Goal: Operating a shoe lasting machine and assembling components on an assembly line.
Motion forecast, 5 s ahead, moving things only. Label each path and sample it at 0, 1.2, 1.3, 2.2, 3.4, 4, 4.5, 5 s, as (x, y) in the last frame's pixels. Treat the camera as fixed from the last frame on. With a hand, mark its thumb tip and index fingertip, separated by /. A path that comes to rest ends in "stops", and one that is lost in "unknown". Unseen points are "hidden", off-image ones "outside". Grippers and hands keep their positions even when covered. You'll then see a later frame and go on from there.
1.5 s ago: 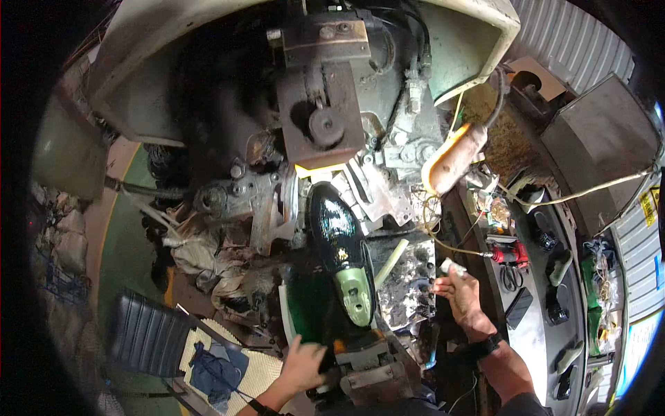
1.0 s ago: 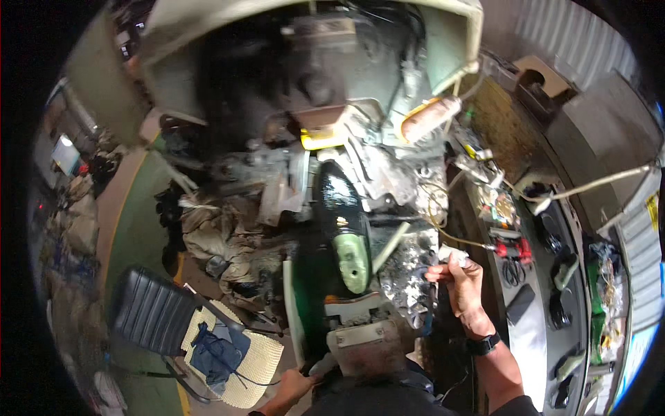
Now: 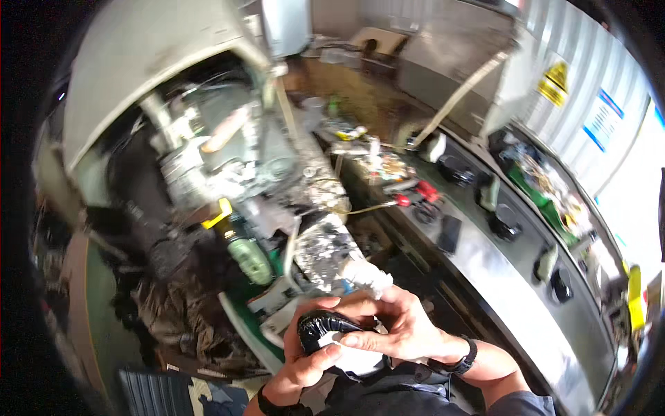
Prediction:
black patent shoe on a last: (341, 341) (570, 303) (566, 318) (600, 334) (600, 334) hidden hidden hidden
black patent shoe on a last: (244, 253) hidden hidden (212, 251) (480, 265) (551, 279) (590, 340) (591, 340)
black patent shoe upper: (561, 285) (561, 285) (561, 285) (561, 285) (561, 285) (561, 285) (561, 285) (580, 297)
smartphone: (449, 234) (449, 234) (449, 234) (449, 234) (449, 234) (449, 234) (428, 232) (435, 223)
left hand: (337, 348)/(330, 298) (557, 296)/(563, 272) (571, 310)/(587, 293) (238, 262)/(195, 254) (418, 262)/(433, 264) (471, 275)/(468, 277) (431, 239)/(422, 214) (439, 235)/(425, 214)
right hand: (352, 339)/(339, 304) (542, 348)/(533, 344) (548, 354)/(543, 351) (481, 284)/(475, 290) (504, 265)/(502, 249) (549, 286)/(548, 289) (578, 339)/(581, 347) (578, 293)/(582, 299)

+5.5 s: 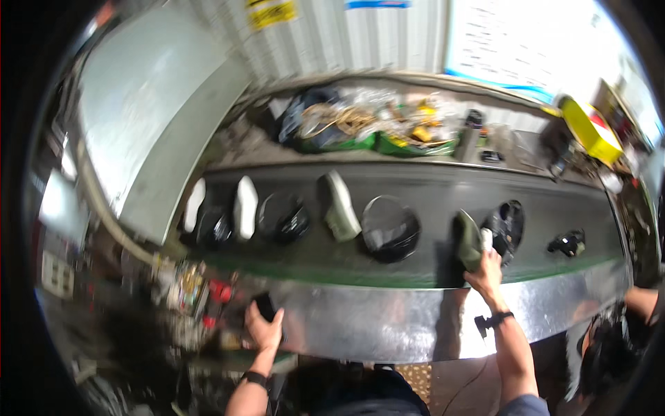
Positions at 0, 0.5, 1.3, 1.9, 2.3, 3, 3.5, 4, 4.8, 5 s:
black patent shoe upper: (505, 229) (446, 326) (388, 355) (371, 329) (367, 336) outside outside outside stops
green shoe last: (468, 239) (384, 332) (362, 312) (387, 362) (385, 363) outside outside outside stops
left hand: (278, 312)/(253, 301) (391, 349)/(377, 319) (376, 319)/(385, 325) (356, 292)/(352, 293) (363, 303)/(350, 298) (193, 404)/(186, 401) outside outside outside outside
right hand: (470, 273)/(482, 254) (456, 365)/(469, 355) (408, 403)/(406, 388) (377, 380)/(402, 344) (382, 377)/(393, 345) outside/(234, 412) outside outside outside outside

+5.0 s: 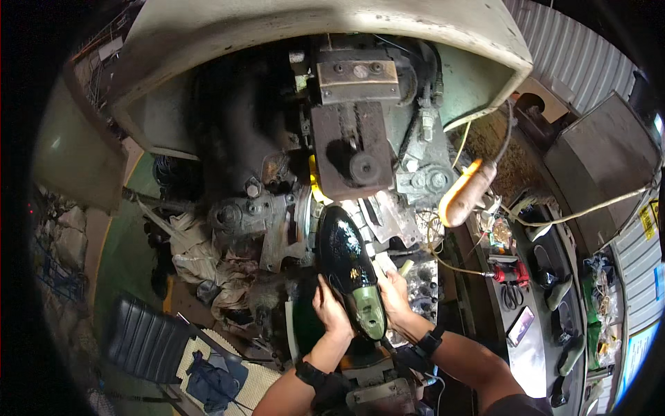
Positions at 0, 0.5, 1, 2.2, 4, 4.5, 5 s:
black patent shoe upper: (559, 391) (559, 391) (559, 391) (559, 391) outside (589, 401) (581, 392)
left hand: (319, 277)/(332, 272) (247, 322)/(244, 320) (240, 363)/(233, 360) (509, 342)/(520, 314) (543, 408)/(538, 395) (583, 382)/(578, 393) (577, 378)/(564, 389)
right hand: (376, 266)/(369, 264) (447, 286)/(448, 279) (457, 336)/(457, 334) outside outside outside (564, 402)/(560, 399)

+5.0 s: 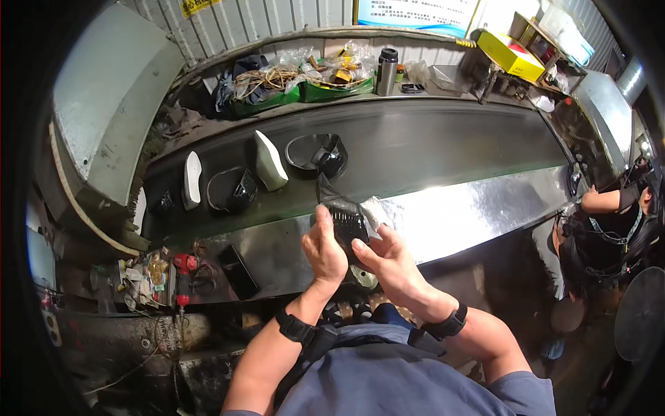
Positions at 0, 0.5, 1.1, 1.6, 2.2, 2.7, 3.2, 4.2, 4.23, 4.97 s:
black patent shoe upper: (341, 216) (349, 252) (341, 257) (321, 266) (240, 395) outside outside outside outside outside
green shoe last: (362, 275) (367, 282) (364, 286) (333, 335) (282, 404) outside outside outside outside outside
left hand: (315, 212)/(337, 227) (330, 222)/(329, 225) (337, 232)/(315, 229) (310, 242)/(296, 246) (200, 377)/(199, 382) outside outside outside outside outside
right hand: (354, 245)/(356, 232) (369, 311)/(363, 297) (368, 305)/(372, 268) (367, 294)/(367, 266) (255, 362)/(251, 354) outside outside outside outside outside

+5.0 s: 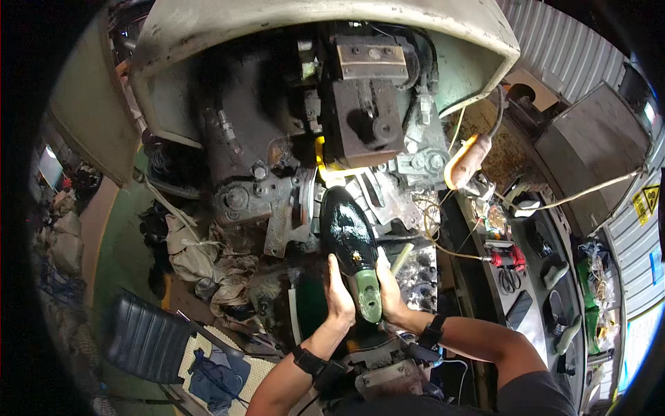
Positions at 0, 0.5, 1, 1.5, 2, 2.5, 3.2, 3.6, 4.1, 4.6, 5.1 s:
black patent shoe upper: hidden hidden hidden hidden outside (519, 376) (551, 410) outside stops
green shoe last: hidden hidden hidden hidden outside (512, 394) outside outside stops
black patent shoe upper: (562, 366) (562, 366) (562, 366) (562, 366) (562, 366) (562, 366) (562, 366) (562, 366) (576, 358) (549, 392) (517, 415)
green shoe last: (567, 336) (567, 336) (567, 336) (567, 336) (567, 336) (567, 336) (567, 336) (567, 336) (568, 348) (551, 378) (526, 379)
left hand: (327, 257)/(350, 248) (291, 286)/(281, 278) (347, 342)/(348, 325) (345, 366)/(343, 340) (229, 337)/(256, 324) (435, 311)/(444, 306) (521, 362)/(514, 359) (500, 349)/(493, 346) (505, 351)/(499, 349) (523, 375)/(518, 370) (524, 389)/(525, 368)
right hand: (383, 260)/(367, 249) (401, 266)/(394, 268) (466, 266)/(454, 270) (470, 276)/(455, 282) outside/(384, 362) (488, 414)/(519, 366) outside (556, 396)/(547, 404) (556, 358)/(567, 358) (529, 394)/(543, 390) outside

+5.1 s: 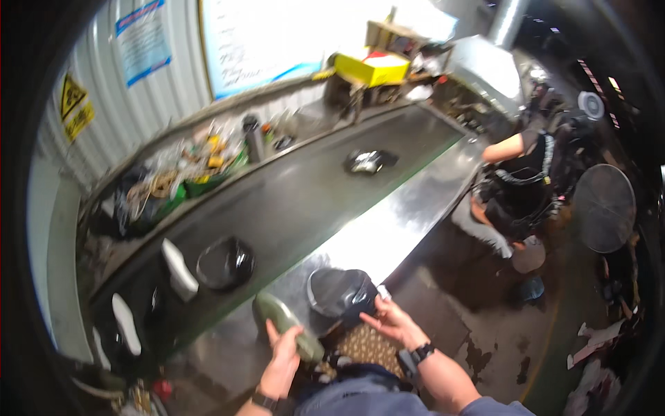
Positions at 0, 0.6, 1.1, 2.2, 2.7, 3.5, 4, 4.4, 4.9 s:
black patent shoe upper: (341, 293) (328, 297) (302, 330) (275, 344) outside hidden hidden hidden hidden
green shoe last: (286, 324) (273, 318) (330, 349) (304, 351) outside hidden hidden hidden hidden
left hand: (300, 328)/(271, 318) (328, 304)/(302, 288) (268, 297)/(275, 303) (245, 322)/(237, 327) outside unknown
right hand: (377, 297)/(375, 294) (375, 297)/(361, 299) (343, 361)/(336, 341) (310, 363)/(299, 327) outside unknown

